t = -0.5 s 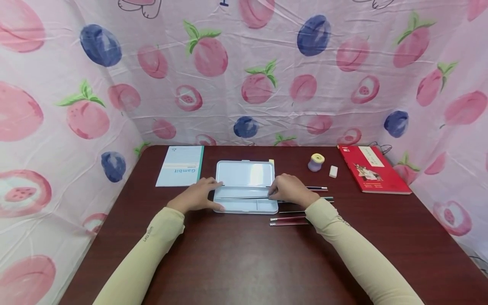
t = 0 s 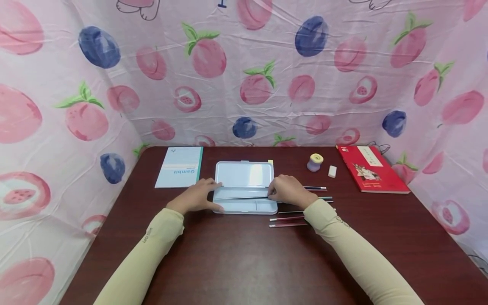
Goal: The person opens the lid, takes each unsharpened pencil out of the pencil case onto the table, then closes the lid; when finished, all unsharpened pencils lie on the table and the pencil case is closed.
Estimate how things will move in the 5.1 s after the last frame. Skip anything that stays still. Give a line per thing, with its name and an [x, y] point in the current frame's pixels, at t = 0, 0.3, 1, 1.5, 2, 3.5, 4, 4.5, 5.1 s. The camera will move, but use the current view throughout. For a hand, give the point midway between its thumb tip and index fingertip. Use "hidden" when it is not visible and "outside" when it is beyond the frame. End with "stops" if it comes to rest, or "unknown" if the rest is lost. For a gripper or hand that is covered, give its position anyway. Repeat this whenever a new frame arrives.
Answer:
dark unsharpened pencil: [246, 197] [245, 197] [247, 196] [255, 195] [267, 194] [297, 224] [298, 227] stops
right hand: [274, 197] [274, 197] [275, 194] [282, 192] [297, 193] [332, 220] [333, 225] [332, 227] [328, 209]

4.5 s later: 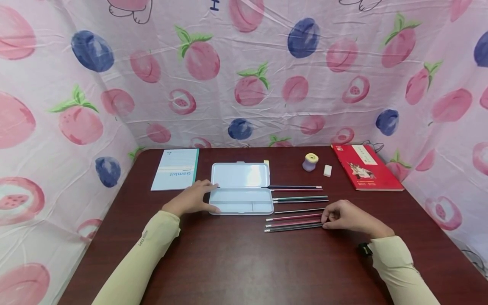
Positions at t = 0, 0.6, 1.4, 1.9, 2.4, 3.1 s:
right hand: [327, 225] [323, 208] [280, 163] [269, 164] [270, 166] unknown

